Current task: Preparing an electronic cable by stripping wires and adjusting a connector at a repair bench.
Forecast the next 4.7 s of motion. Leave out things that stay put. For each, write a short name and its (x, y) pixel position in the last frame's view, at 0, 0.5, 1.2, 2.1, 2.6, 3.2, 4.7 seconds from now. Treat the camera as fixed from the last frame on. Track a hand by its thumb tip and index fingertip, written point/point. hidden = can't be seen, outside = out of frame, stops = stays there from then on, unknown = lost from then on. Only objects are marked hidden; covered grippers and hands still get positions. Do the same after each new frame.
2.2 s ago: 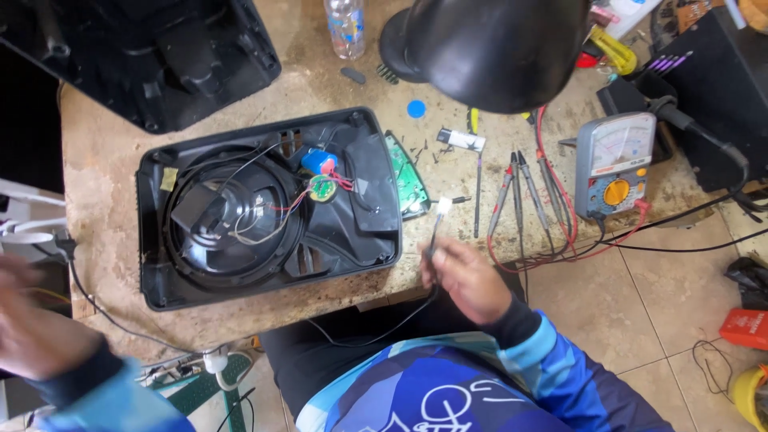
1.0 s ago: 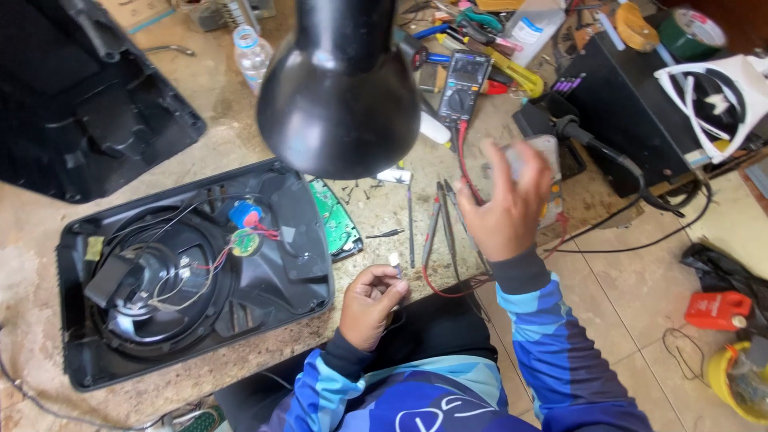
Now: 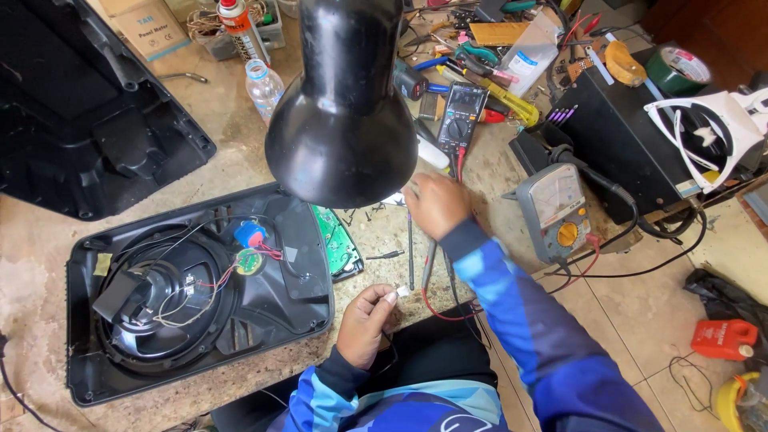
thin black cable with connector end: (391, 300) (393, 308) (396, 301) (386, 314) (392, 316) (388, 316) (407, 289)
yellow-handled wire strippers: (449, 170) (455, 173) (465, 177) (459, 268) (447, 286) (439, 298) (452, 256)
left hand: (393, 296)/(397, 298) (393, 298)/(394, 307) (400, 298)/(405, 293) (388, 285)/(394, 281) (386, 279)/(395, 276) (396, 283)/(400, 283) (413, 277)/(421, 278)
right hand: (410, 187)/(413, 188) (409, 152)/(415, 168) (489, 186)/(481, 206) (471, 316)/(461, 259) (460, 330)/(439, 291) (460, 342)/(430, 304) (450, 292)/(443, 234)

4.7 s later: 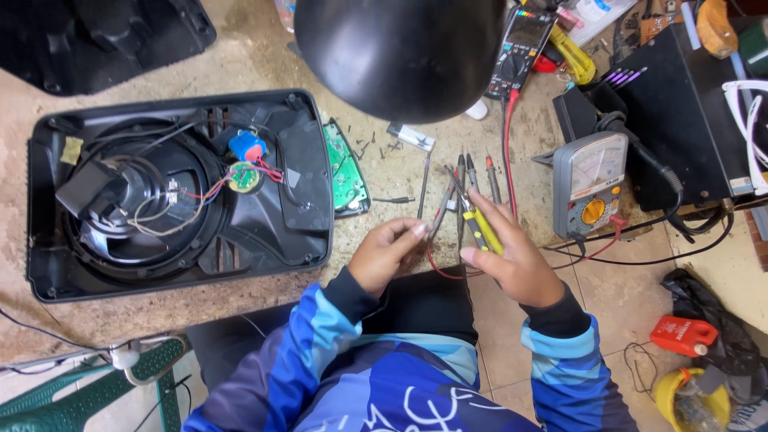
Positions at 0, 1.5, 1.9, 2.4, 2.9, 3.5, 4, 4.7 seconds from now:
thin black cable with connector end: (414, 240) (414, 252) (408, 248) (404, 255) (407, 261) (405, 261) (399, 262) (400, 265)
yellow-handled wire strippers: (473, 214) (489, 138) stops
left hand: (423, 229)/(430, 231) (411, 264)/(417, 249) (400, 259)/(408, 254) (396, 258)/(408, 258) (400, 268)/(404, 256) (401, 271)/(402, 261) (392, 272)/(396, 265) (393, 266)/(400, 263)
right hand: (465, 251)/(468, 188) (444, 219)/(439, 216) (437, 229)/(433, 222) (415, 244)/(407, 252) (418, 250)/(403, 250) (415, 251)/(417, 265) (408, 253)/(415, 271) (414, 254)/(407, 265)

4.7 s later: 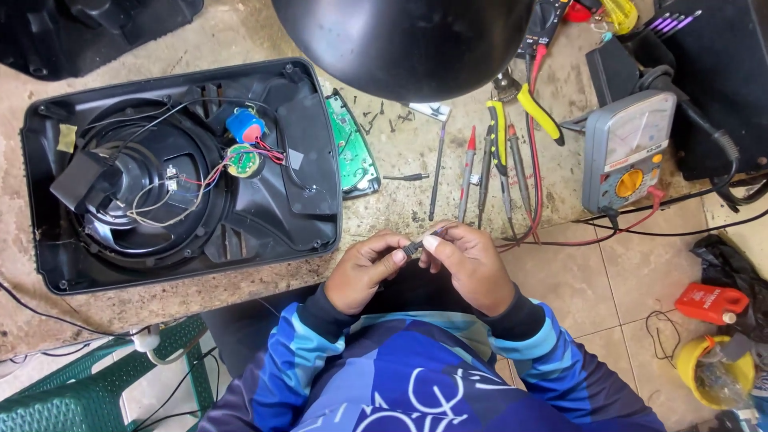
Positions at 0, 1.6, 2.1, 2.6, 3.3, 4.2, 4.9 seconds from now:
thin black cable with connector end: (413, 250) hidden hidden (389, 237) (398, 231) stops
right hand: (427, 239)/(420, 251) outside outside outside outside outside (467, 119)/(480, 92)

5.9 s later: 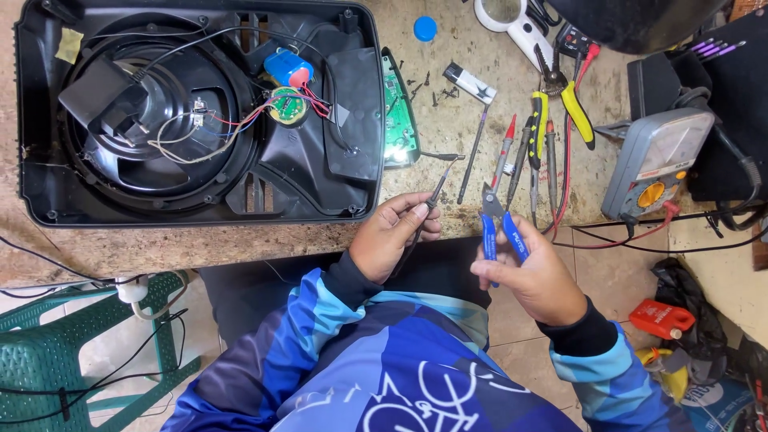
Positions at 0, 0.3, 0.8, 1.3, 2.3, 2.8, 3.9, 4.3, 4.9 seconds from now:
thin black cable with connector end: (428, 206) (430, 205) (425, 203) (431, 202) (441, 196) (442, 200) stops
blue-handled flush cutters: (497, 223) (498, 232) (497, 228) (496, 229) (492, 228) (490, 225) (483, 231) stops
left hand: (422, 208)/(433, 195) (423, 208)/(434, 197) (426, 213)/(428, 180) (429, 212)/(436, 189) (438, 196)/(438, 180) (439, 198)/(439, 188) (440, 197)/(439, 196) (442, 197)/(447, 186) (446, 204)/(442, 188)
right hand: (476, 270)/(498, 240) (485, 259)/(486, 211) (492, 245)/(506, 220) (487, 235)/(494, 248) (477, 243)/(494, 247) (476, 241)/(497, 242) (471, 243)/(492, 247) (478, 240)/(492, 246) (475, 245)/(488, 251)

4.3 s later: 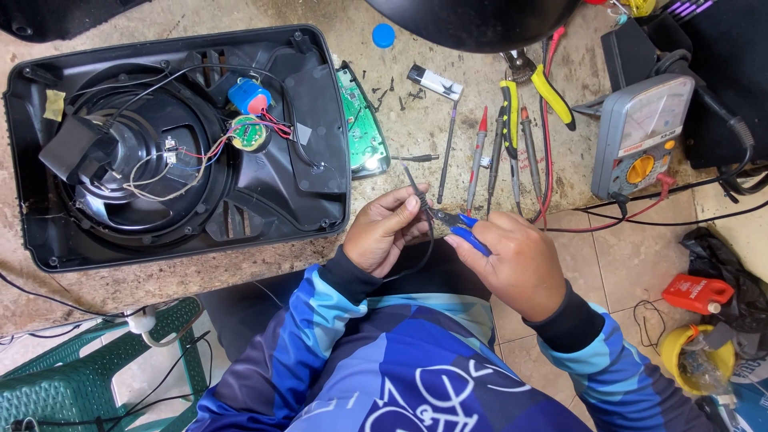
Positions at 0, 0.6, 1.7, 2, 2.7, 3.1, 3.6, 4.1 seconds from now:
left hand: (417, 200)/(423, 188) (422, 206)/(419, 190) (418, 214)/(414, 199) (412, 203)/(416, 185) (422, 207)/(425, 193) (417, 207)/(422, 194) (426, 212)/(425, 196) (424, 215)/(424, 201)

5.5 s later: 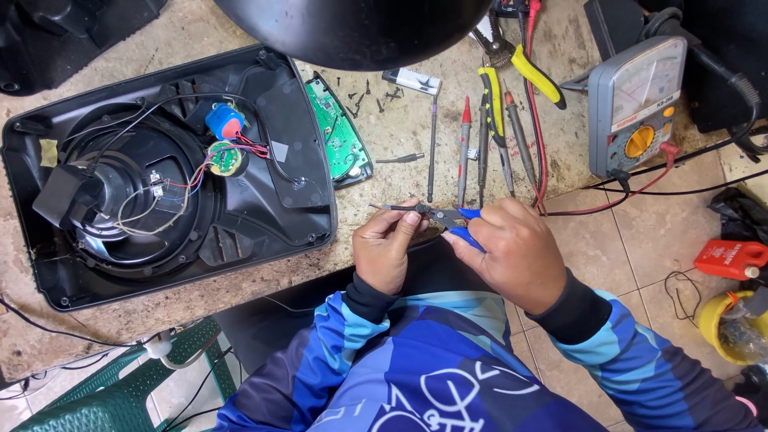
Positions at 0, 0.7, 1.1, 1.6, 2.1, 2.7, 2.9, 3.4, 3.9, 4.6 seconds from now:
blue-handled flush cutters: (460, 224) (464, 232) (459, 244) (464, 228) (461, 238) (463, 230) (465, 226) (463, 225) (465, 227) (471, 222)
left hand: (413, 215)/(413, 209) (419, 214)/(417, 209) (409, 208)/(420, 199) (412, 210)/(421, 198) (415, 208)/(425, 199) (421, 211)/(425, 203) (419, 208)/(428, 198) (415, 209)/(423, 197) (423, 209)/(427, 199) (425, 211)/(429, 202)
right hand: (450, 241)/(469, 237) (452, 244)/(473, 244) (461, 240)/(481, 280) (453, 244)/(473, 235) (450, 243)/(472, 257) (452, 242)/(472, 248) (459, 229)/(470, 266) (453, 241)/(472, 233) (454, 244)/(473, 238) (463, 238)/(481, 233)

